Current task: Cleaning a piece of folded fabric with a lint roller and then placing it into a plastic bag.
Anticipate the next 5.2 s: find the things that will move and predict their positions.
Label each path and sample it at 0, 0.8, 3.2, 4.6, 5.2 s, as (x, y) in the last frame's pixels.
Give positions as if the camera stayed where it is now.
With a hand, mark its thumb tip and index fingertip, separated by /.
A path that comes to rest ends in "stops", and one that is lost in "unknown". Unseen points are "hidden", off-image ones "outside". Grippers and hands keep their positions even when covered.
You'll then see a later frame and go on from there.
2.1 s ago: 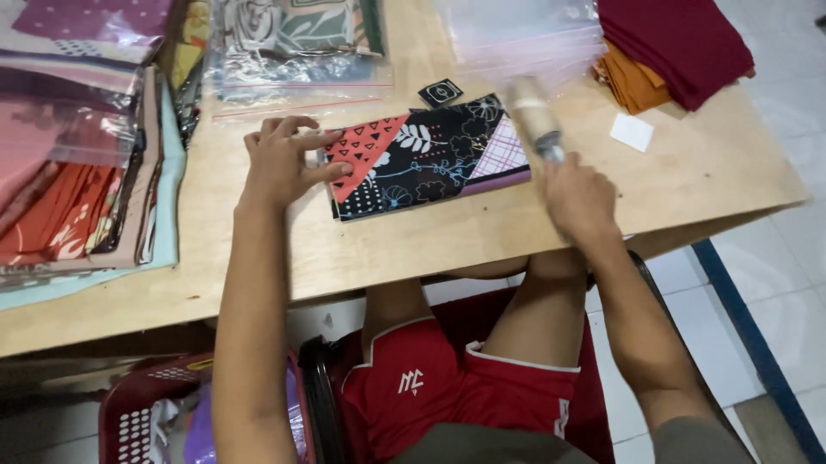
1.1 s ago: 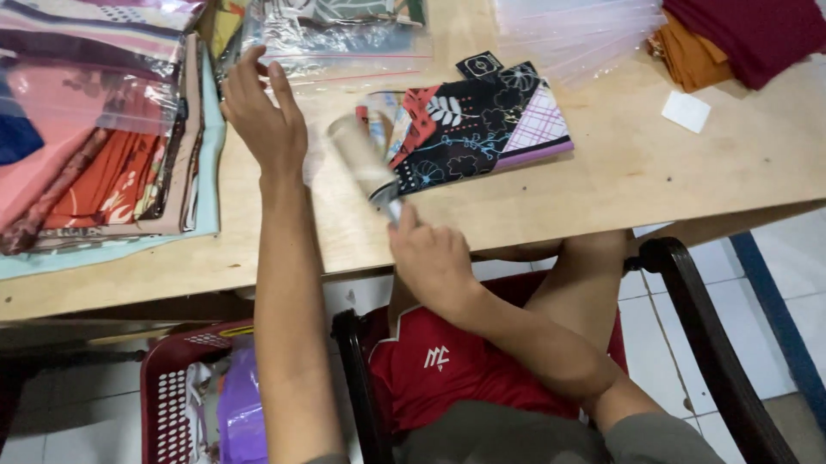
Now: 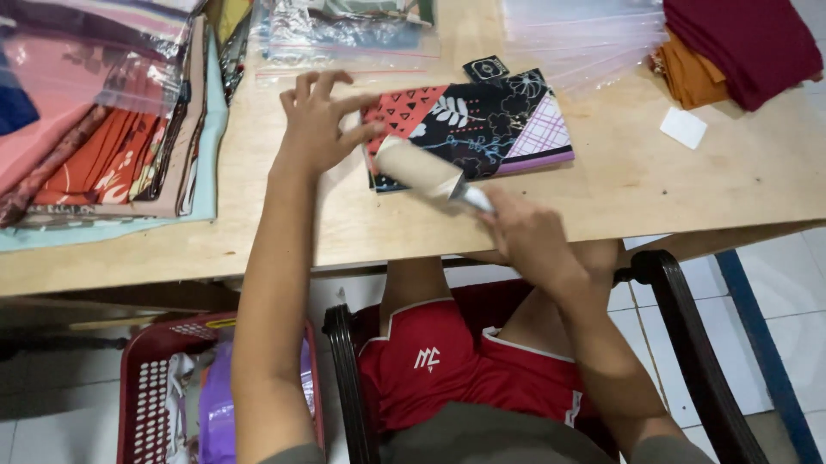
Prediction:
lint roller with white handle: (430, 174) (531, 154) (598, 21) (551, 34) (527, 46)
left hand: (386, 129)/(378, 103) (386, 134)/(378, 107) (660, 421)/(649, 430) (364, 151)/(395, 155) (429, 201)/(419, 158)
right hand: (482, 216)/(481, 193) (580, 205)/(583, 182) (618, 83)/(643, 54) (536, 101)/(524, 96) (546, 79)/(568, 72)

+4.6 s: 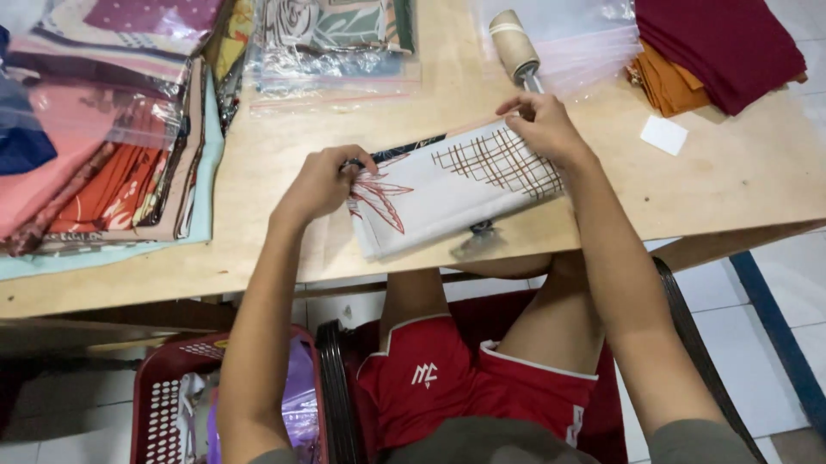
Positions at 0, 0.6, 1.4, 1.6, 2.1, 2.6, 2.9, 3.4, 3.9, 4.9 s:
lint roller with white handle: (519, 55) (503, 67) (531, 163) (480, 170) (529, 152) (512, 178) (507, 178) (525, 158) (481, 173) (478, 169)
left hand: (346, 173)/(374, 175) (407, 217)/(398, 177) (408, 250)/(359, 183) stops
right hand: (511, 118)/(500, 114) (523, 96)/(545, 89) (536, 202)/(556, 212) (492, 230)/(507, 233) (532, 188)/(556, 195) (525, 230)/(549, 241) (513, 235)/(537, 241) (533, 200)/(557, 210) (500, 214)/(523, 226) (495, 227)/(512, 230)

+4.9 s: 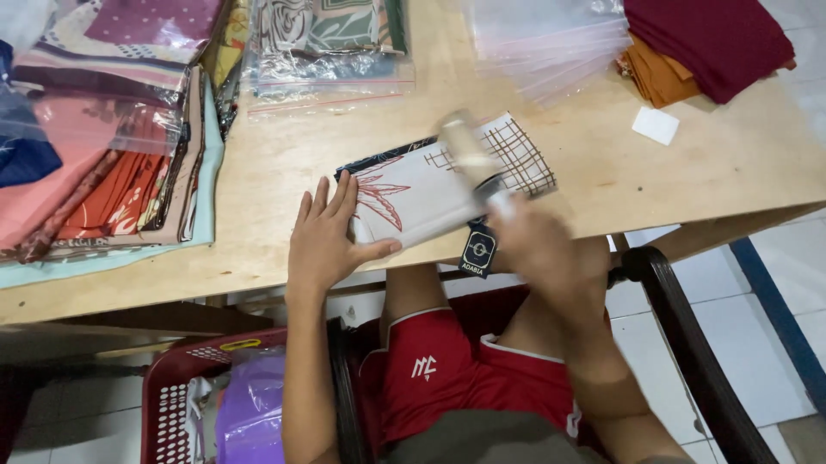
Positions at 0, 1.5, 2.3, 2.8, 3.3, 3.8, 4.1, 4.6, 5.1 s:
lint roller with white handle: (472, 160) (401, 193) (476, 150) (437, 218) (465, 209) (570, 150) (527, 127) (550, 151) (540, 128)
right hand: (491, 217)/(508, 220) (447, 243)/(448, 209) (506, 204)/(513, 183) (486, 272)/(483, 243) (506, 268)/(501, 242) (577, 208)/(591, 186) (545, 178)/(553, 159) (569, 214)/(579, 192) (548, 189)/(557, 169)

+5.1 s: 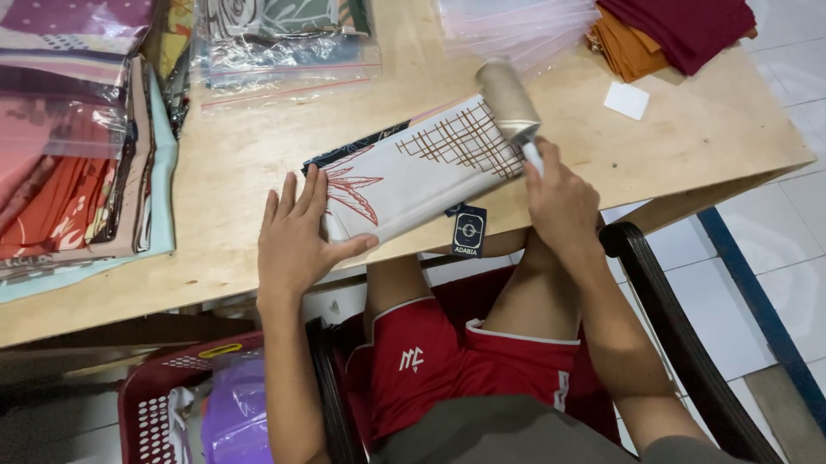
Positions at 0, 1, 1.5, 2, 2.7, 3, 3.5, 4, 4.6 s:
lint roller with white handle: (512, 107) (331, 166) (341, 224) (322, 177) (421, 206) (495, 175) (538, 87) (535, 85) (528, 89)
left hand: (381, 241)/(322, 174) (279, 204)/(255, 159) (257, 209)/(246, 161) (258, 215)/(246, 158) (310, 198)/(288, 169) (336, 201)/(296, 178) (341, 212)/(297, 186) (335, 202)/(294, 175) (354, 209)/(318, 165)
right hand: (524, 169)/(532, 149) (374, 220)/(371, 189) (391, 276)/(383, 243) (369, 234)/(365, 201) (462, 261)/(460, 233) (519, 229)/(529, 203) (565, 146)/(576, 122) (563, 143)/(573, 129) (560, 143)/(569, 132)

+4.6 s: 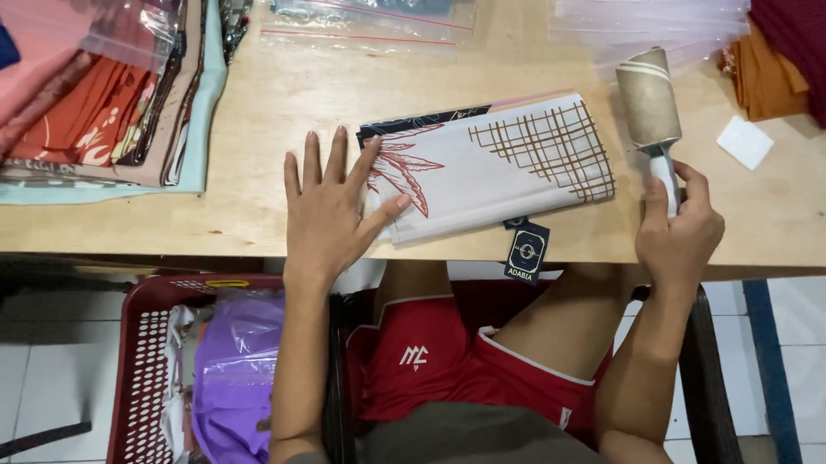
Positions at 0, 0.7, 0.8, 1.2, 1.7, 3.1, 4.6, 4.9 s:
lint roller with white handle: (650, 110) (553, 130) (600, 122) (473, 204) (471, 180) outside hidden hidden
clear zip plastic bag: (645, 19) (645, 19) (645, 19) (645, 19) (645, 19) outside outside outside
left hand: (405, 199)/(376, 136) (407, 204)/(370, 141) (407, 204)/(370, 141) (409, 202)/(368, 141) (402, 194)/(371, 143) (394, 187)/(373, 132) (418, 14)/outside (458, 52)/(468, 37)
right hand: (656, 176)/(669, 165) (563, 194)/(583, 179) (599, 181)/(620, 172) (512, 273)/(520, 243) (491, 255)/(500, 227) (597, 12)/(600, 2) (529, 7)/(535, 3) (505, 32)/(504, 27)

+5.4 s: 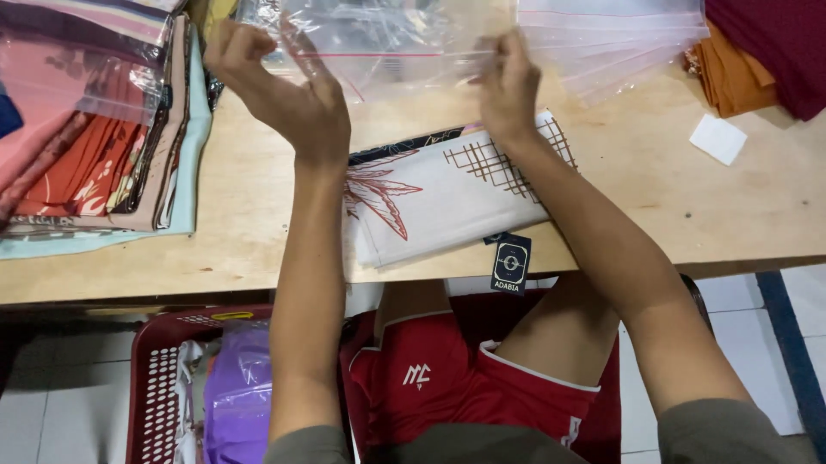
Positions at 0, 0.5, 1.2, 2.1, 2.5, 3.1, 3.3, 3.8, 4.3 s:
black and coral patterned folded fabric: (422, 140) (422, 140) (422, 140) (422, 140) (422, 140) (486, 230) (529, 171) (454, 133) (456, 58)
white folded fabric with leaf and grid print: (458, 192) (458, 192) (462, 184) (459, 181) (461, 184) (500, 172) (559, 133) (465, 70) (512, 51)
clear zip plastic bag: (394, 36) (380, 38) (376, 43) (362, 55) (382, 40) (395, 33) (393, 34) (416, 18) (423, 9)
left hand: (299, 36)/(291, 30) (357, 86)/(384, 29) (391, 82)/(388, 19) (321, 40)/(352, 43) (393, 86)/(382, 44) (367, 78)/(387, 86) (383, 84)/(399, 59) (437, 123)/(413, 18) (492, 165)/(530, 128)
right hand: (482, 47)/(483, 57) (438, 107)/(465, 109) (454, 174)/(443, 166) (478, 180)/(477, 176) (467, 231)/(479, 218) (483, 218)/(489, 197) (557, 150)/(553, 149) (457, 122)/(469, 107) (478, 13)/outside

